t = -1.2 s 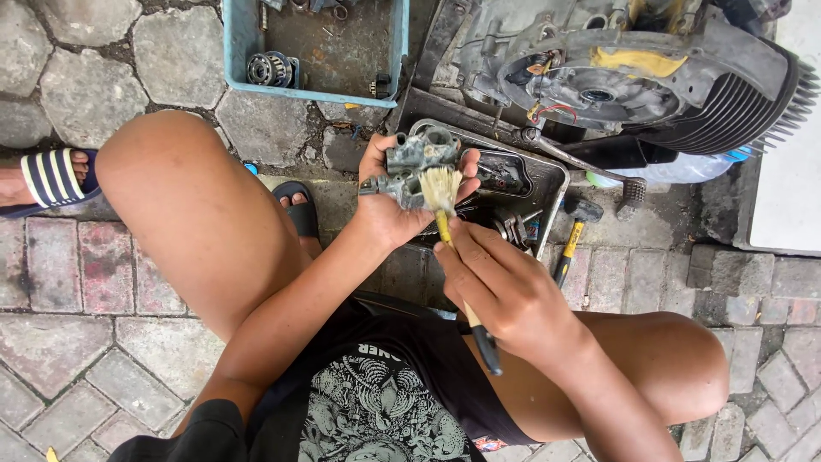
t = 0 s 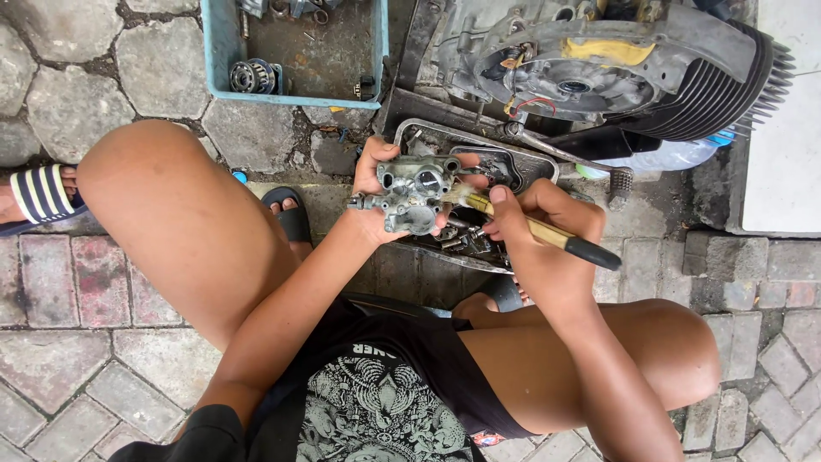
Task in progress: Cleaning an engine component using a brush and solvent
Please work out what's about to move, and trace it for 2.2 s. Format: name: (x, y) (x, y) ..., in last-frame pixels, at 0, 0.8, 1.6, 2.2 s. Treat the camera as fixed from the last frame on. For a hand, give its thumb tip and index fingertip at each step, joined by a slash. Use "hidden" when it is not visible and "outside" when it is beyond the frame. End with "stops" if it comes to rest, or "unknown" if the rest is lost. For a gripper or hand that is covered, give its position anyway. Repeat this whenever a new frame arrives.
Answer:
gray metal carburetor: (410, 193) (404, 197) (407, 181) (423, 173)
wooden paintbrush with black tip: (532, 227) (520, 239) (530, 207) (490, 225)
left hand: (387, 153)/(478, 157) (376, 155)/(475, 146) (380, 144)/(439, 131) (407, 148)/(429, 136)
right hand: (501, 190)/(504, 224) (482, 198)/(485, 231) (505, 176)/(498, 199) (472, 221)/(467, 208)

